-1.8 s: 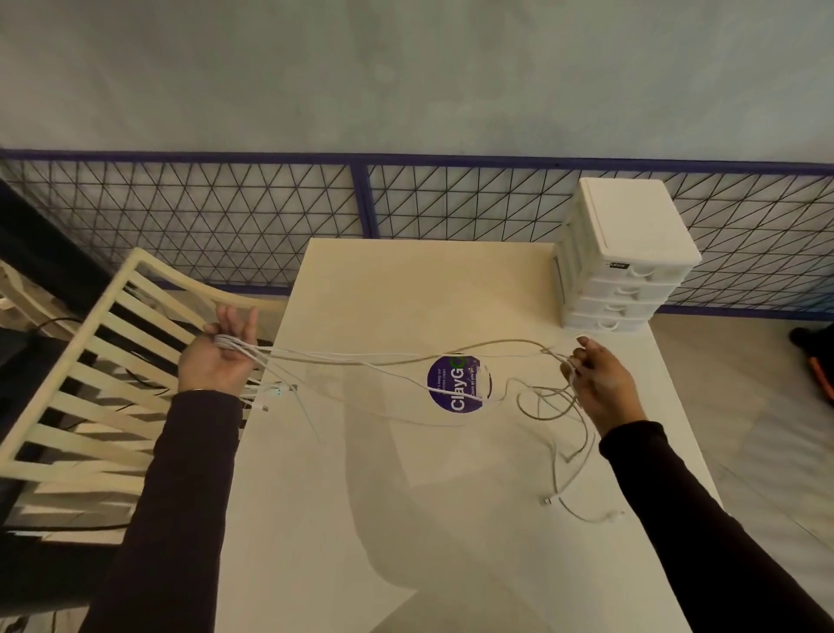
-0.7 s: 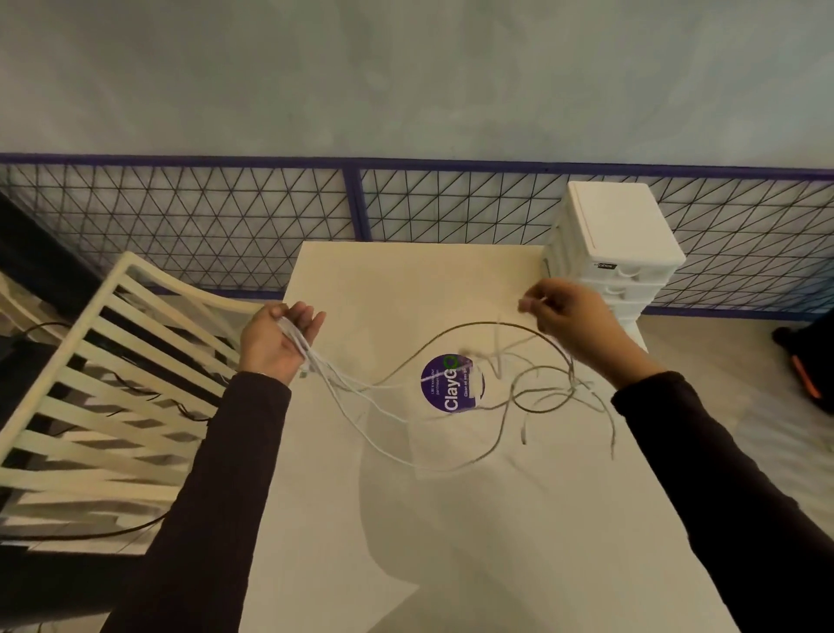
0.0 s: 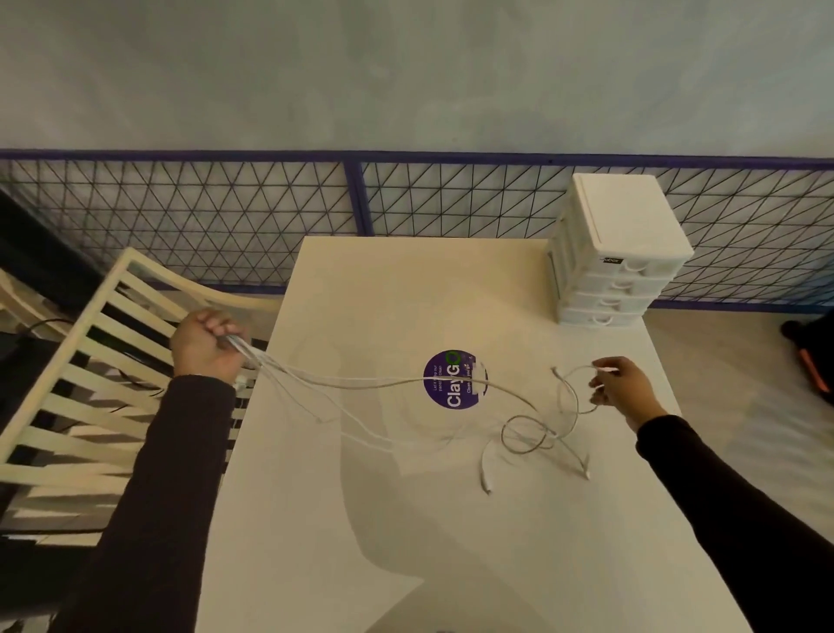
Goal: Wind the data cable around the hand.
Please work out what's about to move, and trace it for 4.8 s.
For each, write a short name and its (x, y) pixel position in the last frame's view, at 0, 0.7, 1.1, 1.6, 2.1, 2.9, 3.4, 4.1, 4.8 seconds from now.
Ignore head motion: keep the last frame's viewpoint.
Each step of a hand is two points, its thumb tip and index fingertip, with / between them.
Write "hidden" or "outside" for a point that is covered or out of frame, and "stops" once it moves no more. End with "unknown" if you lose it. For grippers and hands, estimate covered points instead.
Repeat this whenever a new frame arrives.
bunch of white data cables: (404, 382) (401, 403) (418, 392) (405, 402) (379, 396) (341, 384) (386, 360) stops
left hand: (211, 306)/(200, 317) (235, 319)/(235, 330) (194, 335)/(205, 343) (253, 289)/(247, 301) (247, 238)/(226, 255) (163, 276)/(147, 294) (160, 263)/(151, 282) (169, 276)/(156, 290) (180, 269)/(170, 281)
right hand: (604, 381)/(598, 372) (536, 420)/(550, 428) (700, 361)/(640, 370) (571, 388)/(571, 406) (461, 392)/(471, 382) (474, 368)/(480, 326) (578, 373)/(590, 354) (599, 342)/(606, 355) (578, 409)/(563, 400)

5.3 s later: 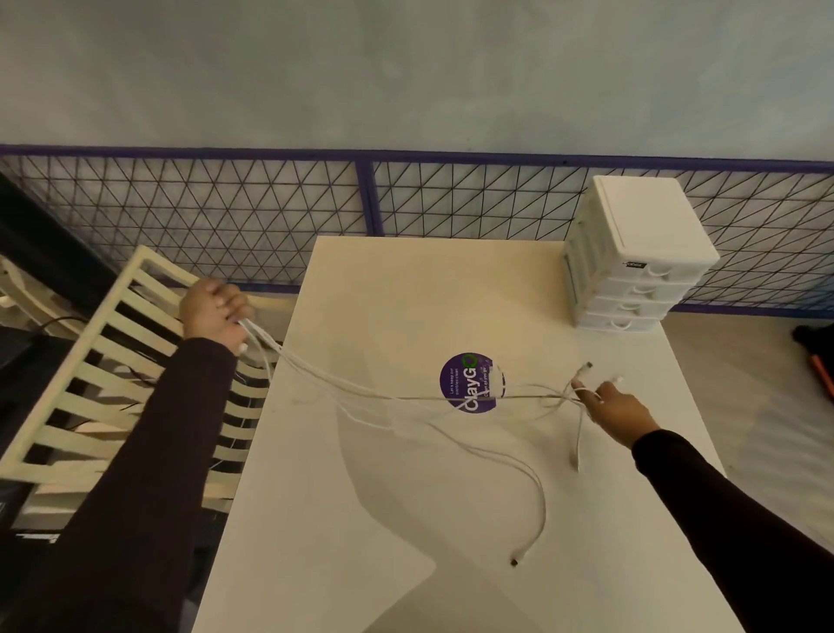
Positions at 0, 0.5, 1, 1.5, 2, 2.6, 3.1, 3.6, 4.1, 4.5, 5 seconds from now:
bunch of white data cables: (404, 398) (413, 407) (413, 408) (411, 414) (422, 374) (431, 346) (434, 355) (425, 368) (447, 400) (448, 426) (430, 390)
left hand: (219, 280)/(214, 293) (323, 285)/(326, 307) (335, 290)/(338, 313) (409, 312)/(456, 313) (431, 283)/(475, 308) (425, 228)/(473, 281) (413, 231)/(460, 283) (383, 242)/(424, 279) (384, 289)/(424, 317) (437, 355)/(460, 426) (384, 308)/(442, 314)
right hand: (571, 393)/(595, 407) (500, 317)/(546, 354) (510, 327)/(490, 290) (449, 340)/(437, 368) (406, 322)/(393, 364) (418, 354)/(385, 369) (415, 318)/(390, 357) (411, 385)/(394, 417) (431, 406)/(416, 434) (431, 398)/(409, 425) (426, 401)/(406, 426)

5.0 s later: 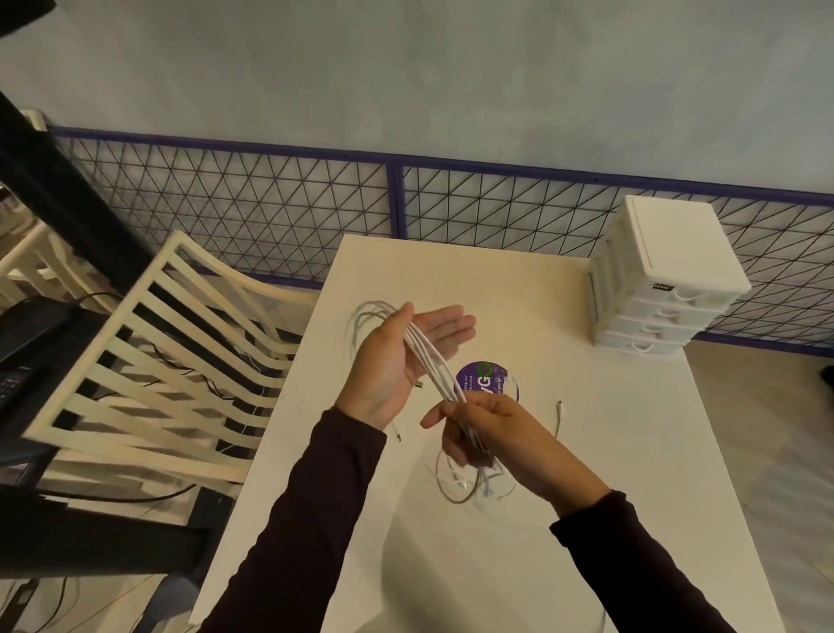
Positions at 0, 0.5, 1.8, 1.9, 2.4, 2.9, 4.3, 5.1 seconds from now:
bunch of white data cables: (450, 392) (470, 397) (466, 365) (451, 375) (419, 375) (406, 372) (423, 376) (442, 367)
left hand: (411, 307)/(467, 317) (458, 307)/(507, 320) (435, 265)/(496, 294) (407, 237)/(467, 258) (338, 237)/(358, 255) (262, 243)/(269, 259) (286, 226)/(301, 244) (316, 233)/(330, 255)
right hand: (445, 402)/(422, 424) (447, 349)/(437, 373) (468, 419)/(448, 438) (471, 447)/(444, 460) (490, 464)/(467, 474) (556, 453)/(543, 465) (536, 351)/(543, 360) (571, 308)/(544, 302)

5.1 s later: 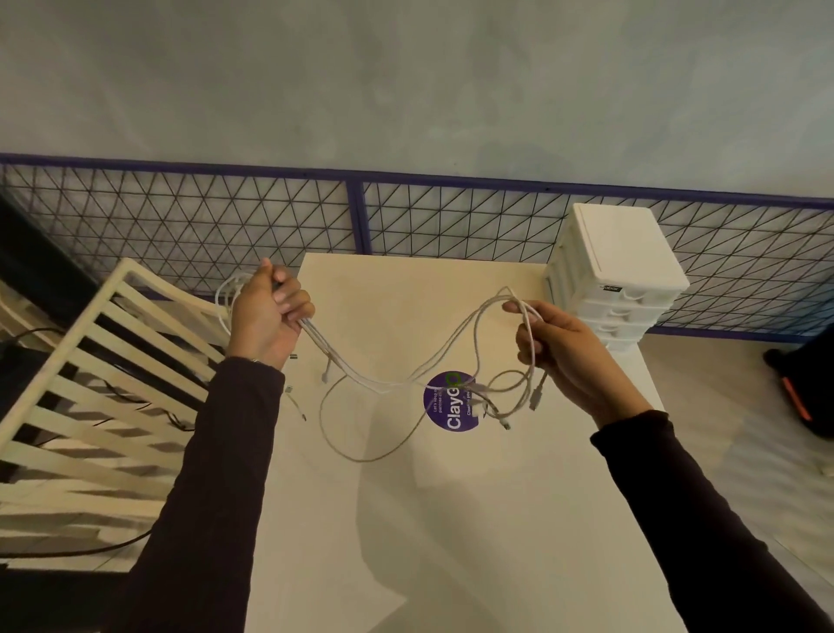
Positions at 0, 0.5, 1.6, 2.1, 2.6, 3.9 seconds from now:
bunch of white data cables: (404, 384) (412, 384) (482, 374) (483, 382) (468, 387) (424, 433)
left hand: (269, 257)/(283, 279) (282, 255)/(295, 278) (492, 391)/(459, 391) (518, 414)/(484, 419) (437, 357)/(410, 371) (444, 358)/(440, 371)
right hand: (524, 316)/(498, 312) (527, 310)/(509, 315) (512, 314)/(508, 307) (549, 305)/(543, 299) (543, 335)/(578, 327) (506, 367)/(482, 392)

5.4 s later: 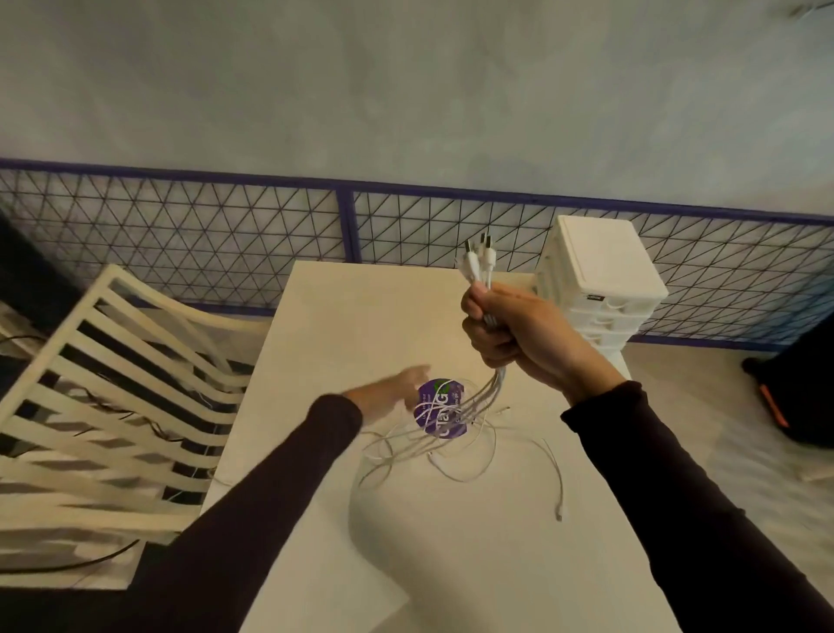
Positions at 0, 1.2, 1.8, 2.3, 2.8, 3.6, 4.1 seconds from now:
bunch of white data cables: (482, 398) (478, 456) (444, 454) (474, 424) (445, 376) (460, 371) (469, 390)
left hand: (428, 411)/(435, 366) (454, 439)/(455, 452) (478, 356)/(525, 404) (465, 238)/(515, 236) (408, 176)/(451, 159) (452, 330)/(510, 298) (493, 406)/(463, 428)
right hand: (469, 283)/(479, 315) (437, 413)/(448, 420) unknown

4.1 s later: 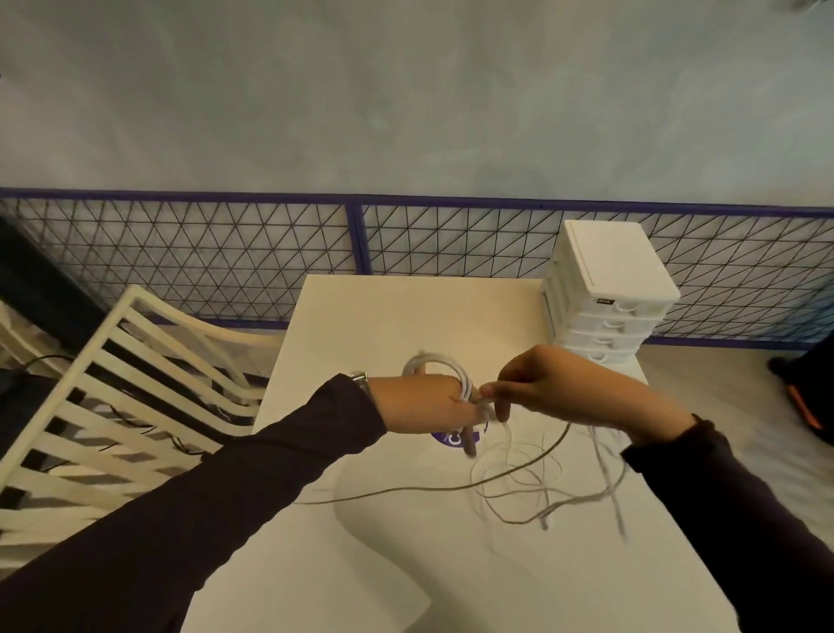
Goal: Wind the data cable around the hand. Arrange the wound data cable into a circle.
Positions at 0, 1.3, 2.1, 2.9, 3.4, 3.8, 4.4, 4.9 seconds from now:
bunch of white data cables: (476, 398) (450, 265) (449, 317) (459, 361) (458, 409) (469, 378) (481, 363) (470, 347)
left hand: (500, 414)/(472, 436) (412, 170)/(456, 145) (430, 227)/(454, 204) (475, 380)/(503, 353) (481, 446)/(496, 461) (501, 421)/(511, 420) (505, 378)/(500, 410) (497, 346)/(480, 355)
right hand: (474, 391)/(495, 419) (461, 280)/(452, 321) (457, 342)/(450, 356) (468, 370)/(476, 396) (481, 396)/(427, 343) (473, 389)/(465, 380) (469, 362)/(483, 357) (456, 346)/(474, 348)

